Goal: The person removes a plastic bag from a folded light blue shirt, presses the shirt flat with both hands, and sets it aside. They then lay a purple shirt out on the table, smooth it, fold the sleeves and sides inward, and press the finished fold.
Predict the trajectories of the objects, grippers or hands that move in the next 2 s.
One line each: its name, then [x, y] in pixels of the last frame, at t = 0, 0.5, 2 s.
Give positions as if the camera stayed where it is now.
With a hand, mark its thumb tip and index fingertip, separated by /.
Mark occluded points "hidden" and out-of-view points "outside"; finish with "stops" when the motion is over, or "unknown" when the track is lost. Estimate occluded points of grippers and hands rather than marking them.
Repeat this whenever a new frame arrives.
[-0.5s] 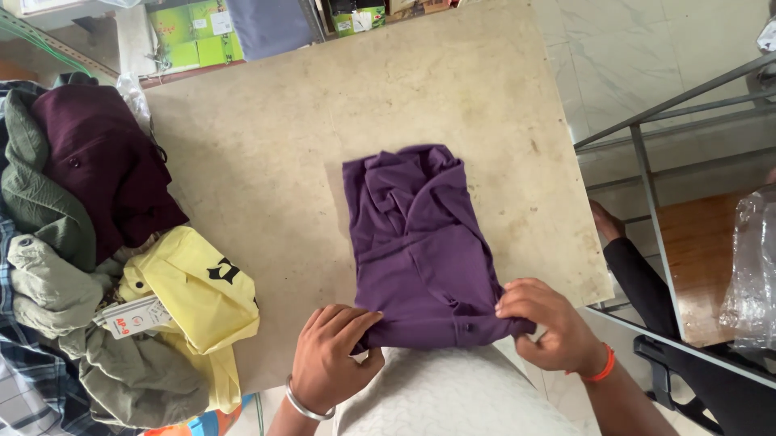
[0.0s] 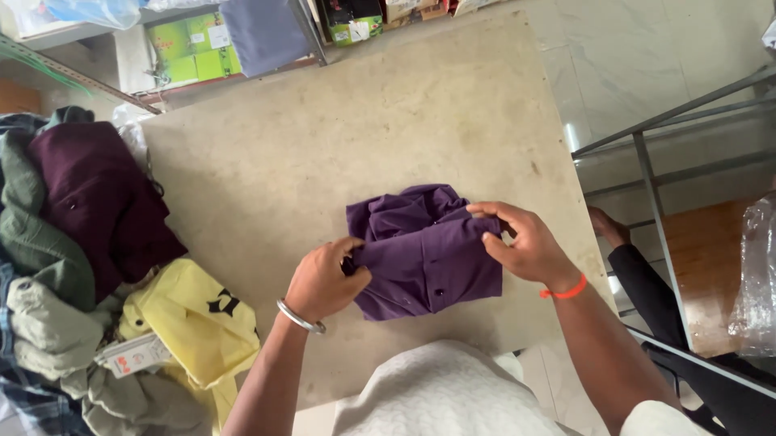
purple shirt: [424, 254] [413, 240] [431, 298]
left hand: [362, 270]/[361, 245] [349, 225]/[343, 199] [317, 309]/[311, 283]
right hand: [486, 237]/[471, 209] [455, 194]/[450, 169] [442, 299]/[433, 274]

